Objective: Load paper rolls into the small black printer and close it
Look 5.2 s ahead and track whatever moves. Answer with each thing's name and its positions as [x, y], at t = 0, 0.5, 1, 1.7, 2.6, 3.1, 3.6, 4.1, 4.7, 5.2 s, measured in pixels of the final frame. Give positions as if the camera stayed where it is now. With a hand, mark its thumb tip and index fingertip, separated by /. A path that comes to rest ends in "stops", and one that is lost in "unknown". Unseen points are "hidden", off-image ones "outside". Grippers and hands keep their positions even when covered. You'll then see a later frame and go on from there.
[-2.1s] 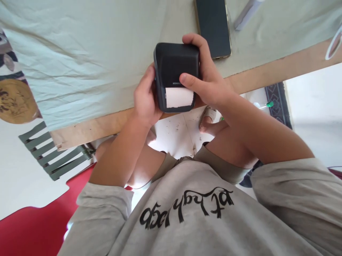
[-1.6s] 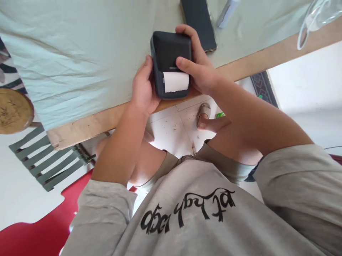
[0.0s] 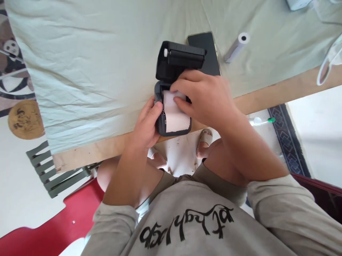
small black printer: [174, 100] [172, 97] [173, 100] [174, 101] [174, 107] [173, 100] [175, 99] [174, 107] stops
paper roll with wide black core: [175, 105] [200, 97] [232, 73] [265, 50] stops
paper roll with narrow core: [237, 48] [237, 48] [237, 48] [238, 43] [179, 96] [175, 109] [177, 114] hidden hidden hidden
left hand: [160, 98]/[167, 97] [157, 97]/[166, 98] [157, 101]/[166, 97] [159, 99]/[168, 101] [167, 105]/[167, 99] [158, 103]/[165, 96] [176, 122]/[156, 83] [176, 126]/[158, 84] [168, 110]/[167, 98] [151, 97]/[165, 98]
right hand: [180, 97]/[179, 98] [199, 101]/[195, 80] unknown

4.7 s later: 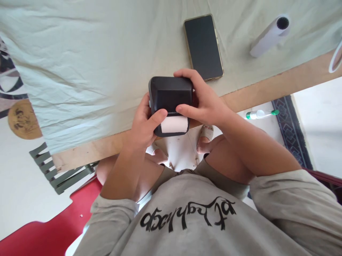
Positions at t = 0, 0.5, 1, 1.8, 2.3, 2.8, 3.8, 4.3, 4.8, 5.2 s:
small black printer: [171, 105] [170, 103] [172, 106] [170, 99] [171, 96] [173, 96] [173, 96] [173, 95] [173, 95] [171, 107]
paper roll with wide black core: [270, 37] [270, 37] [270, 37] [270, 37] [270, 37] [270, 37] [270, 37] [281, 29] hidden [175, 94]
paper roll with narrow core: hidden hidden hidden [173, 105] [208, 69] [256, 37] [245, 48] stops
left hand: [165, 106]/[163, 93] [146, 93]/[161, 94] [150, 92]/[160, 97] [162, 103]/[163, 93] [161, 99]/[163, 90] [163, 100]/[165, 90] [162, 100]/[166, 90] [160, 100]/[164, 88] [163, 100]/[165, 91] [164, 102]/[163, 91]
right hand: [174, 111]/[170, 77] [176, 110]/[173, 76] [178, 121]/[173, 80] [179, 97]/[175, 97] [208, 86]/[205, 53] [231, 50]/[249, 38] [289, 49]/outside [266, 47]/[271, 24] [232, 79]/[250, 18] [182, 102]/[174, 92]

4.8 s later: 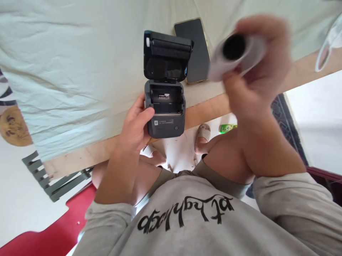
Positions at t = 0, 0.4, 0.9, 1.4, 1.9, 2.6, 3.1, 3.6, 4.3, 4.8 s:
small black printer: [165, 99] [164, 111] [160, 99] [165, 103] [164, 112] [164, 111] [161, 108] [160, 108] [162, 98] [160, 99]
paper roll with wide black core: [238, 54] [163, 99] [157, 113] [166, 113] hidden hidden hidden hidden [164, 112] [173, 113]
left hand: [154, 104]/[157, 95] [155, 106]/[154, 96] [155, 107]/[156, 95] [165, 123]/[156, 93] [154, 112]/[157, 98] [152, 106]/[158, 98] [131, 96]/[153, 96] [134, 95]/[152, 95] [147, 103]/[156, 97] [147, 104]/[155, 104]
right hand: [220, 82]/[232, 24] [174, 105]/[164, 96] [165, 124]/[169, 120] unknown

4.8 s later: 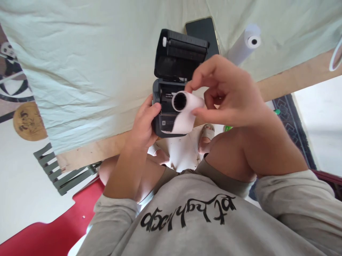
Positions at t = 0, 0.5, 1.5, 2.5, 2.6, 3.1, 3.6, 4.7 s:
paper roll with wide black core: [186, 107] [322, 31] hidden [282, 35] stops
paper roll with narrow core: [244, 47] [244, 47] [246, 45] [236, 55] [230, 57] [233, 56] [220, 74] [175, 112]
left hand: [158, 100]/[164, 100] [157, 98]/[163, 98] [157, 97]/[166, 96] [159, 97]/[166, 95] [158, 97]/[165, 94] [159, 99]/[166, 95] [162, 100]/[166, 96] [172, 115]/[163, 87]
right hand: [187, 112]/[188, 93] [334, 14]/[332, 17] [246, 54]/[252, 27] [238, 51]/[238, 46] [231, 52]/[233, 42] [232, 52]/[234, 45] [200, 96]/[203, 46] [201, 82]/[203, 50]

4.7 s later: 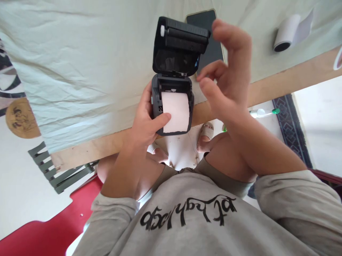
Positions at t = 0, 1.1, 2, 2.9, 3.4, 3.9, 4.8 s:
small black printer: [173, 92] [171, 106] [171, 105] [173, 95] stops
paper roll with wide black core: [286, 33] [286, 33] [286, 33] [286, 33] [286, 33] [288, 30] [291, 26]
paper roll with narrow core: [175, 110] hidden hidden [178, 105] [179, 112] [281, 27] [265, 44]
smartphone: [209, 43] [203, 40] [216, 35] stops
left hand: [172, 113]/[162, 84] [166, 107]/[163, 90] [144, 91]/[161, 92] [154, 97]/[164, 90] [158, 97]/[166, 95] [159, 96]/[166, 91] [158, 97]/[167, 91]
right hand: [204, 79]/[207, 44] [197, 63]/[217, 25] [175, 106]/[161, 88] [183, 81]/[180, 89] [188, 108]/[180, 98] [258, 37]/[268, 34] [285, 44]/[312, 15]

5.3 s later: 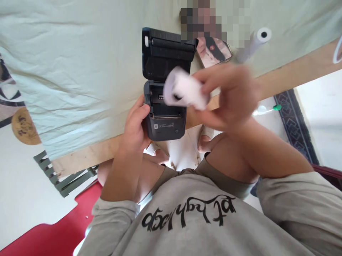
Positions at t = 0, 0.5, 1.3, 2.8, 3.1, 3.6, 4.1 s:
paper roll with wide black core: [237, 52] [167, 98] [168, 101] hidden hidden hidden hidden
left hand: [148, 102]/[158, 97] [150, 102]/[157, 98] [150, 101]/[148, 83] [166, 118]/[149, 84] [157, 113]/[153, 92] [158, 109]/[156, 96] [137, 96]/[152, 100]

